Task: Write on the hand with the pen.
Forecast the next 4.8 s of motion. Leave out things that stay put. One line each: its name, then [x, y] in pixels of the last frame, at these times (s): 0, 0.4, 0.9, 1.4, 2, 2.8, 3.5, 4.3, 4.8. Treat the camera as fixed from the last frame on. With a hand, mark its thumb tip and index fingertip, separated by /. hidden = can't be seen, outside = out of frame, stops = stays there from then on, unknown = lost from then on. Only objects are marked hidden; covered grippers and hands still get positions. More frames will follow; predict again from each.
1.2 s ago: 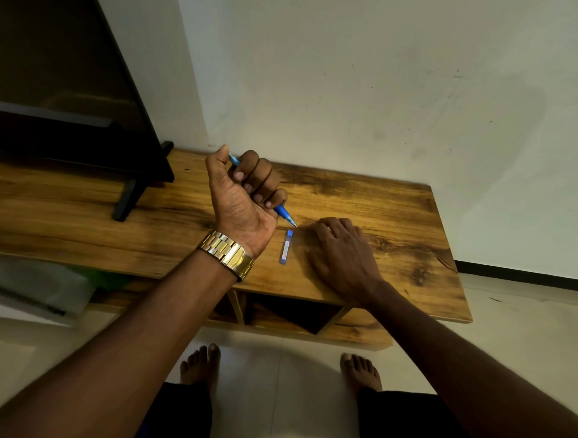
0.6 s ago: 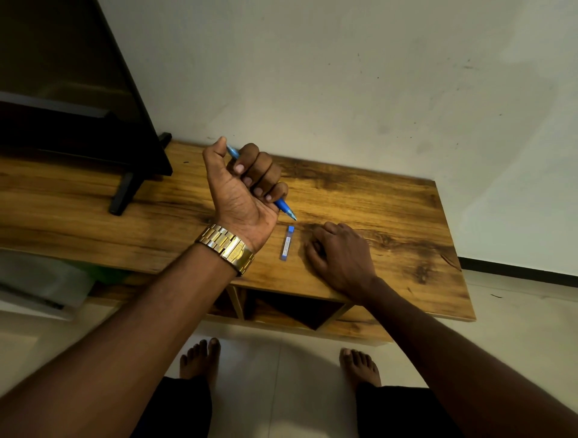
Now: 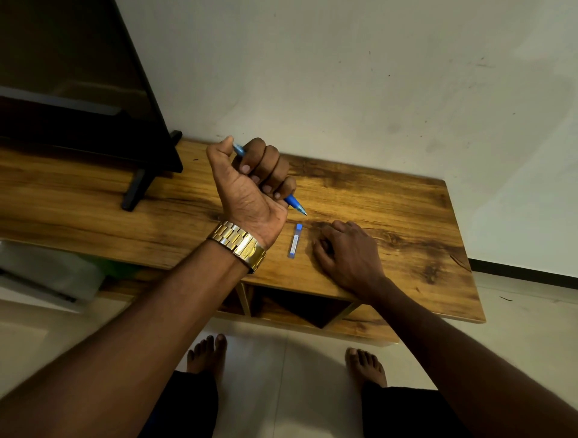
blue mechanical pen: [270, 180] [271, 180] [271, 178] [268, 176] [270, 178] [269, 178] [269, 179] [267, 178] [254, 174]
left hand: [238, 138]/[253, 171] [239, 139]/[252, 170] [239, 138]/[250, 170] [239, 133]/[249, 163] [243, 133]/[251, 165] [241, 134]/[249, 166] [240, 136]/[246, 167] [235, 135]/[240, 164] [214, 135]/[221, 165]
right hand: [316, 241]/[325, 246] [317, 241]/[325, 247] [317, 241]/[325, 246] [310, 243]/[320, 212] stops

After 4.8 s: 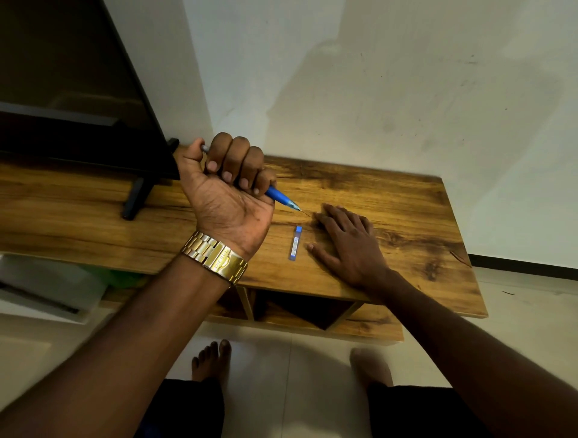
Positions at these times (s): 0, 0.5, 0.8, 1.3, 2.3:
blue mechanical pen: [252, 179] [259, 181] [270, 186] [285, 196] [326, 240]
left hand: [212, 142]/[219, 171] [225, 141]/[227, 167] [240, 145]/[240, 171] [257, 147]/[260, 175] [272, 231]/[263, 204]
right hand: [311, 245]/[318, 212] [338, 219]/[349, 235] [323, 243]/[343, 244] [323, 248]/[339, 243] [317, 243]/[329, 247]

